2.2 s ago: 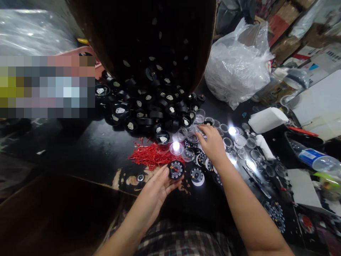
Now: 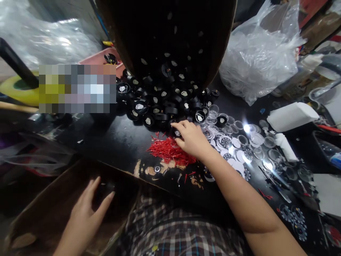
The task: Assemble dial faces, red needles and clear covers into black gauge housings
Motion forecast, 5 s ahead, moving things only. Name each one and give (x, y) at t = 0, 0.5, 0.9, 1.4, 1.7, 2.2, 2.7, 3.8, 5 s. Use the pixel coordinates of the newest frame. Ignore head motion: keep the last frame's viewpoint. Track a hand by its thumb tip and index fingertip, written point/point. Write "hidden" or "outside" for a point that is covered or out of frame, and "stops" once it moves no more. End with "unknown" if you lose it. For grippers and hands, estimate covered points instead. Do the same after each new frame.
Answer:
black gauge housing: (176, 132) (173, 168) (186, 177) (191, 170) (192, 173) (191, 175) (173, 185) (185, 167) (187, 169)
black dial face: hidden hidden (212, 169) (194, 172) (195, 175) (194, 177) (175, 187) (186, 168) (189, 167)
left hand: (114, 188)/(105, 176) (172, 170)/(171, 157) (180, 170)/(189, 169) (188, 170)/(191, 161) (189, 174)/(191, 163) (193, 180)/(194, 168) (178, 188)/(176, 176) (188, 172)/(187, 163) (185, 168)/(188, 167)
right hand: (179, 137)/(173, 123) (197, 173)/(195, 164) (211, 168)/(211, 165) (199, 166)/(199, 166) (197, 169)/(201, 169) (197, 174)/(200, 170) (196, 177)/(193, 176) (192, 173)/(191, 177) (193, 170)/(190, 174)

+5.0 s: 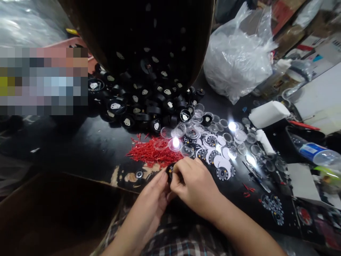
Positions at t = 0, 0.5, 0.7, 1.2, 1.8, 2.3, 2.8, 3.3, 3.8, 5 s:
black gauge housing: (170, 172) (172, 169) (173, 162) (178, 178) (152, 190) hidden hidden hidden hidden hidden
black gauge housing: (156, 126) (156, 126) (156, 126) (156, 126) (156, 126) (152, 125) (132, 140) (171, 175) (169, 166) (146, 184)
black dial face: (171, 171) (172, 169) (173, 162) hidden hidden hidden hidden hidden hidden hidden
black dial face: hidden hidden hidden hidden hidden hidden hidden (210, 165) (186, 172) (148, 185)
clear round cover: hidden (201, 129) (188, 149) hidden hidden hidden hidden hidden hidden hidden
left hand: (168, 172)/(172, 169) (166, 166)/(170, 161) (164, 158)/(172, 157) (184, 179)/(185, 165) (145, 193)/(149, 179) (152, 131)/(146, 125) (131, 139)/(130, 133) (164, 167)/(173, 165) (163, 164)/(172, 159) (149, 184)/(148, 174)
right hand: (177, 172)/(175, 177) (205, 131)/(199, 128) (194, 147)/(188, 142) (181, 159)/(183, 172) (173, 164)/(173, 175) (158, 177)/(161, 186) (198, 178)/(195, 170) (202, 165)/(199, 160) (189, 166)/(185, 162) (172, 170)/(172, 170)

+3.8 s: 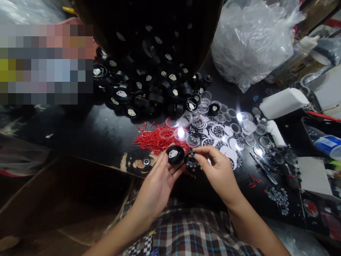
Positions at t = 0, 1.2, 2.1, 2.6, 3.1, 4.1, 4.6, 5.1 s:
black gauge housing: (175, 154) (152, 171) (172, 159) (173, 162) (175, 165) (175, 165) (165, 158) (167, 155)
black dial face: (192, 161) (155, 171) (174, 158) (176, 162) (178, 165) (170, 160) (166, 158) hidden
red gauge needle: hidden (173, 159) (174, 160) (177, 165) (174, 171) (168, 161) (166, 158) hidden
clear round cover: hidden hidden hidden hidden hidden hidden (179, 135) (169, 152)
left hand: (168, 152)/(177, 148) (155, 171)/(154, 161) (175, 161)/(174, 151) (177, 166)/(177, 157) (176, 171)/(175, 161) (174, 164)/(178, 157) (157, 154)/(166, 148) (169, 152)/(173, 146)
right hand: (194, 155)/(191, 151) (177, 159)/(177, 159) (179, 161)/(179, 165) (182, 165)/(184, 173) (181, 169)/(186, 178) (181, 165)/(180, 170) (179, 139)/(181, 130) (173, 164)/(167, 151)

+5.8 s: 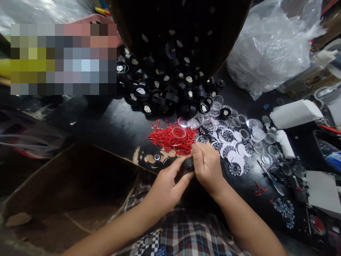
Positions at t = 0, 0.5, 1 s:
left hand: (193, 170)/(195, 156) (118, 128)/(117, 113) (145, 100)/(142, 93)
right hand: (191, 145)/(192, 161) (183, 112)/(183, 115) (172, 81)/(184, 73)

